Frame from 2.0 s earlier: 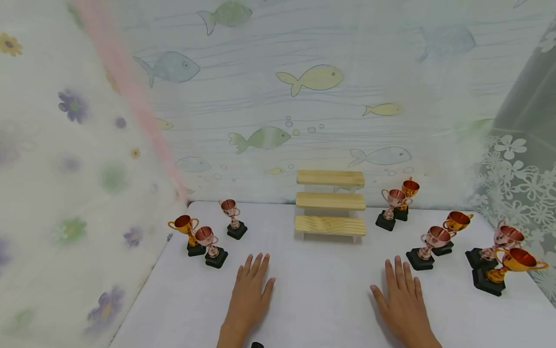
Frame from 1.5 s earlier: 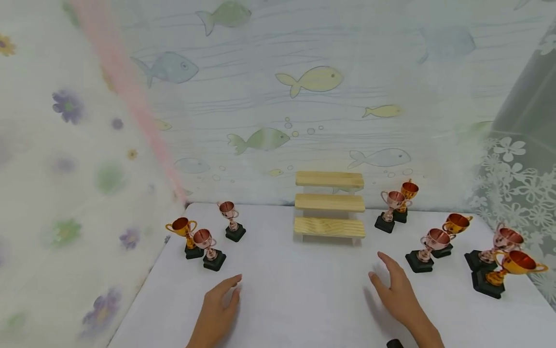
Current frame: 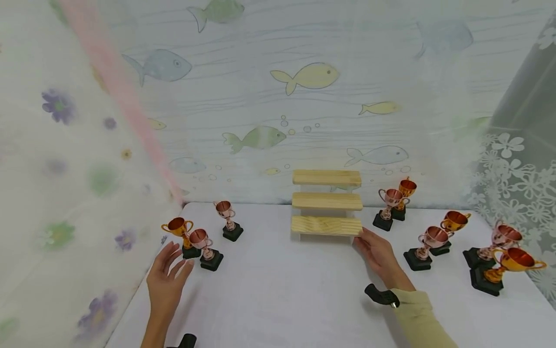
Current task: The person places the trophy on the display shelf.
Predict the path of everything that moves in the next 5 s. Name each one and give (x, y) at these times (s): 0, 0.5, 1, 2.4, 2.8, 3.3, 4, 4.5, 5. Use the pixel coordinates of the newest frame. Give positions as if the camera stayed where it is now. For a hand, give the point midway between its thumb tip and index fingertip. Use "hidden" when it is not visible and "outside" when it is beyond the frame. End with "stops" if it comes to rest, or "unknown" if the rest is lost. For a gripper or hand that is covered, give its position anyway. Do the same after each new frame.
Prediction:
rose gold trophy: (205, 249) (205, 249) (206, 249) (204, 257) (204, 256) (222, 260) (267, 256) (292, 250) (316, 221)
left hand: (181, 250) (191, 243) (194, 240) (197, 242) (198, 243) (215, 245) (263, 242) (288, 234) (314, 206)

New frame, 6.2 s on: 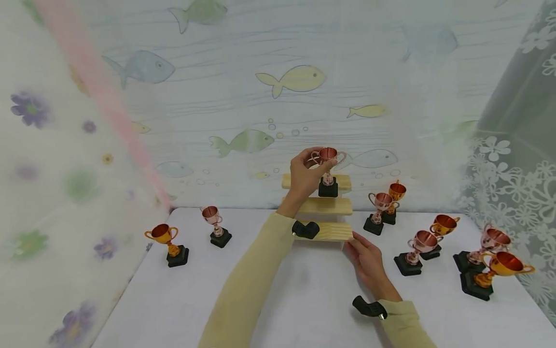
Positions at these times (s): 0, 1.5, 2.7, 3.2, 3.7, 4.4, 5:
rose gold trophy: (328, 171) (345, 162) stops
left hand: (328, 156) (347, 146) (315, 192) (224, 262) (97, 258) (146, 231) (157, 231)

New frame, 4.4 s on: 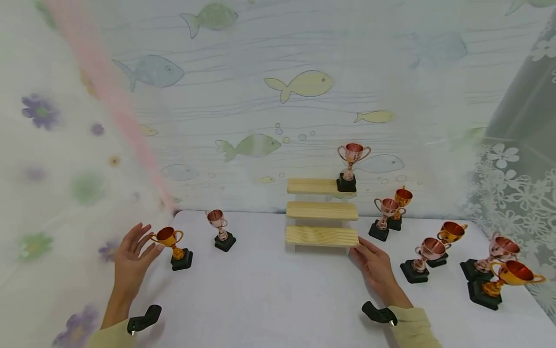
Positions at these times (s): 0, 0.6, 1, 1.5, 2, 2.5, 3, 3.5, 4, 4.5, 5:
gold trophy: (174, 247) (174, 248) (175, 248) (175, 250) (173, 254) (179, 258) (210, 261) (252, 267) (272, 268) (288, 253) (305, 234)
left hand: (151, 234) (162, 235) (168, 237) (167, 237) (166, 240) (171, 245) (202, 247) (247, 255) (267, 254) (282, 241) (299, 221)

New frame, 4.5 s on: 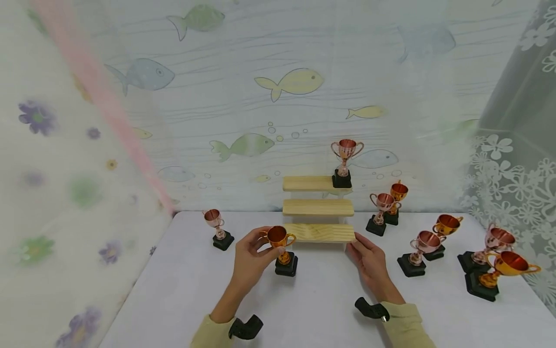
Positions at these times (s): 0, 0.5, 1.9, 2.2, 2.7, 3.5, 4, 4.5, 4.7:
gold trophy: (282, 250) (299, 231) (317, 170) (317, 168) (316, 166) stops
left hand: (277, 238) (294, 219) (316, 158) (316, 155) (315, 152) (316, 158) (315, 156) (294, 172) (282, 181)

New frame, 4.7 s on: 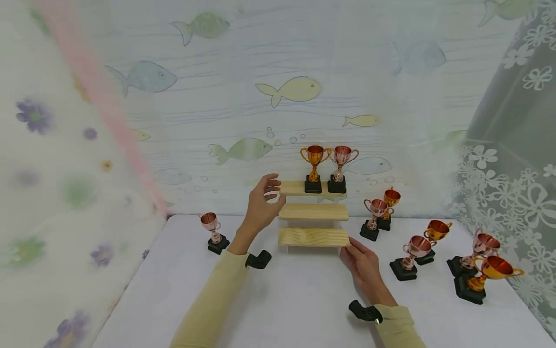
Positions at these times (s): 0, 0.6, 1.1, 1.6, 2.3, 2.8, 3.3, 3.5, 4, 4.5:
rose gold trophy: (214, 233) (214, 233) (214, 233) (214, 233) (210, 234) (210, 235) (211, 237) (213, 239) (228, 242) (251, 250)
left hand: (280, 184) (197, 195) (183, 212) (194, 219) (201, 227) (205, 224) (205, 225) (207, 225) (222, 229) (245, 238)

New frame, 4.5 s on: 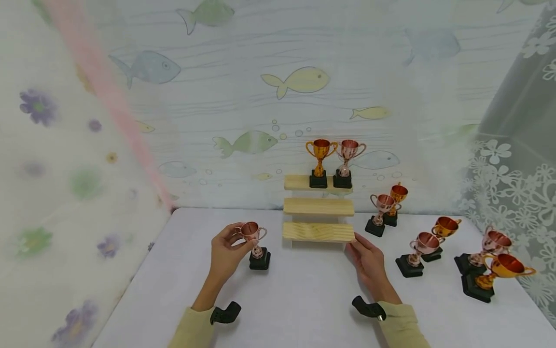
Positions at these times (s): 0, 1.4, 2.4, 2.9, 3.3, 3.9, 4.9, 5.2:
rose gold trophy: (255, 246) (285, 175) (294, 165) stops
left hand: (249, 233) (279, 163) (293, 150) (293, 149) (294, 148) (289, 156) (281, 229) (282, 232)

